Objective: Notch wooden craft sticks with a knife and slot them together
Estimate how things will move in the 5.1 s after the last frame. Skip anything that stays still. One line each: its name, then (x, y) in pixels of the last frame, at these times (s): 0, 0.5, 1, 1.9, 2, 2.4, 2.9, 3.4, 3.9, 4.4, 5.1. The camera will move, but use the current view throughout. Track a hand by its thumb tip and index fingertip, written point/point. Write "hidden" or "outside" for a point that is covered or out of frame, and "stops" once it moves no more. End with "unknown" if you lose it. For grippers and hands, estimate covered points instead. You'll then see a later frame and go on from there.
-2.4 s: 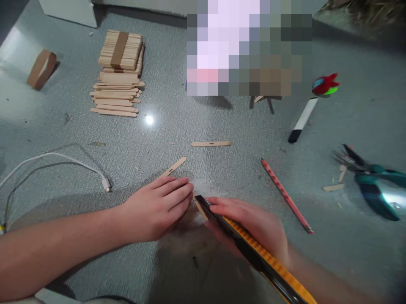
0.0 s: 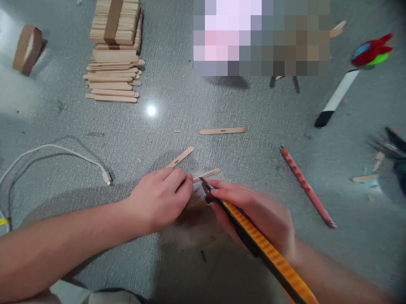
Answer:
yellow and black utility knife: (259, 243) (250, 245) (268, 246) (289, 246) (279, 243) (253, 240) (252, 238) (249, 240) (254, 246) (254, 242) (252, 243)
left hand: (187, 188)/(187, 181) (191, 187)/(187, 187) (191, 192)/(193, 183) (191, 191)/(192, 188) (191, 193)/(192, 192) (195, 196)/(195, 198) (195, 196)/(191, 206) (194, 200)/(191, 212) (194, 205)/(192, 207) (193, 201)/(191, 209) (195, 199)/(194, 198)
right hand: (217, 203)/(209, 196) (213, 206)/(205, 197) (225, 203)/(218, 194) (237, 204)/(236, 195) (233, 208)/(229, 200) (220, 210)/(211, 202) (218, 210)/(206, 199) (216, 212)/(206, 204) (216, 212)/(205, 205) (218, 209)/(208, 201) (218, 212)/(207, 203)

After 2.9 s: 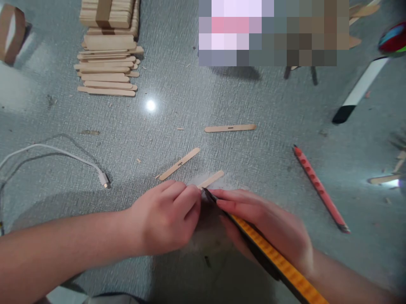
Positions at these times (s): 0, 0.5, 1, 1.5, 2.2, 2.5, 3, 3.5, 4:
yellow and black utility knife: (265, 251) (262, 253) (267, 259) (267, 255) (264, 254) (264, 254) (267, 263) (274, 270) (281, 264)
left hand: (200, 201)/(195, 211) (198, 205)/(195, 216) (199, 210)/(195, 211) (197, 206)/(195, 214) (199, 204)/(197, 201) (197, 204)/(197, 196) (197, 208)/(196, 201) (197, 211)/(192, 205) (197, 210)/(200, 193)
right hand: (225, 215)/(212, 205) (222, 218)/(212, 210) (222, 217)/(211, 211) (224, 214)/(214, 207) (223, 217)/(213, 208) (220, 220)/(214, 208) (223, 221)/(213, 216) (229, 224)/(222, 220) (227, 215)/(222, 211)

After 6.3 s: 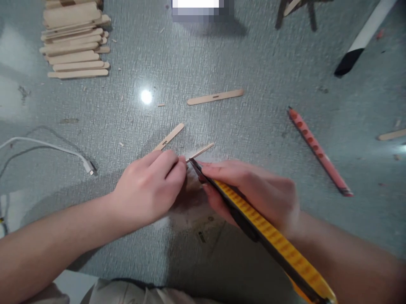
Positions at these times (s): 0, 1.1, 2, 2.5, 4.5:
yellow and black utility knife: (265, 230) (267, 235) (291, 215) (304, 216) hidden
wooden craft stick: (190, 159) (191, 159) (195, 165) (196, 167) (189, 159)
left hand: (184, 168)/(178, 169) (179, 168)/(178, 174) (186, 172)/(184, 174) (182, 176)/(188, 172) (179, 168)/(178, 167)
right hand: (208, 186)/(200, 179) (213, 187)/(200, 181) (225, 179)/(221, 163) (226, 180)/(224, 166) unknown

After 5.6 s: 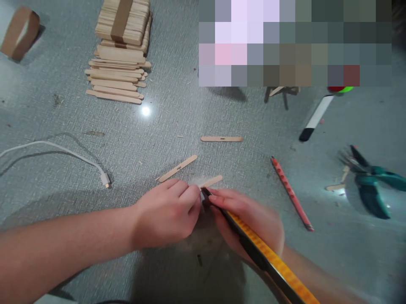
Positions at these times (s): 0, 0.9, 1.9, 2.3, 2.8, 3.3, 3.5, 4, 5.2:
yellow and black utility knife: (260, 248) (257, 248) (257, 248) (257, 248) (249, 249) (252, 247) (254, 248) (250, 248) (262, 252)

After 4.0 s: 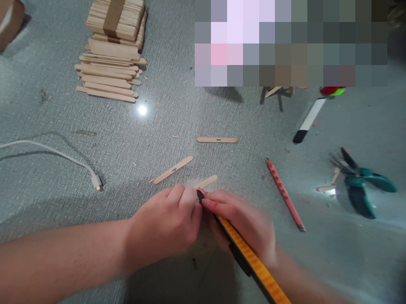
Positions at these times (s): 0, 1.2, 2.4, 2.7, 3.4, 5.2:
yellow and black utility knife: (245, 253) (257, 257) (266, 255) (259, 251) (246, 253) (243, 253)
left hand: (194, 209)/(192, 210) (190, 207)/(190, 205) (195, 200)/(191, 200) (197, 206)/(192, 204) (197, 209)/(196, 204) (199, 210)/(194, 214)
right hand: (209, 215)/(200, 207) (213, 212)/(206, 211) (221, 214)/(217, 209) (216, 214)/(215, 208) (212, 215)/(209, 218) (210, 216)/(209, 221)

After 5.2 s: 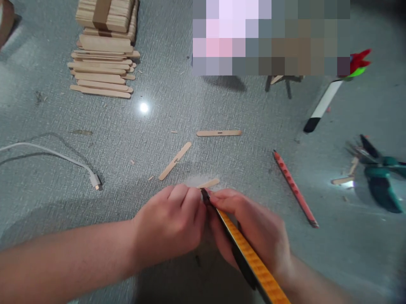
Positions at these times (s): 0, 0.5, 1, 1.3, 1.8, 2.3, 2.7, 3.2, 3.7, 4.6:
yellow and black utility knife: (246, 252) (255, 252) (253, 249) (251, 252) (259, 249) (251, 251) (255, 251) (258, 248) (264, 253) (311, 250)
wooden craft stick: (199, 188) (200, 188) (201, 188) (201, 188) (201, 187) (200, 188) (200, 188) (201, 187) (201, 189) (205, 200)
left hand: (200, 208)/(195, 211) (201, 206)/(196, 211) (200, 206)/(195, 210) (199, 208)/(195, 209) (198, 206)/(195, 209) (199, 207)/(194, 208) (199, 206)/(195, 207) (199, 205)/(196, 206) (200, 206)/(196, 206) (198, 201)/(198, 199)
right hand: (212, 214)/(210, 219) (216, 213)/(214, 211) (214, 212)/(209, 207) (214, 210)/(213, 214) (217, 210)/(214, 205) (215, 211)/(214, 217) (216, 210)/(214, 212) (216, 210)/(213, 207) (217, 211)/(217, 209) (236, 207)/(239, 197)

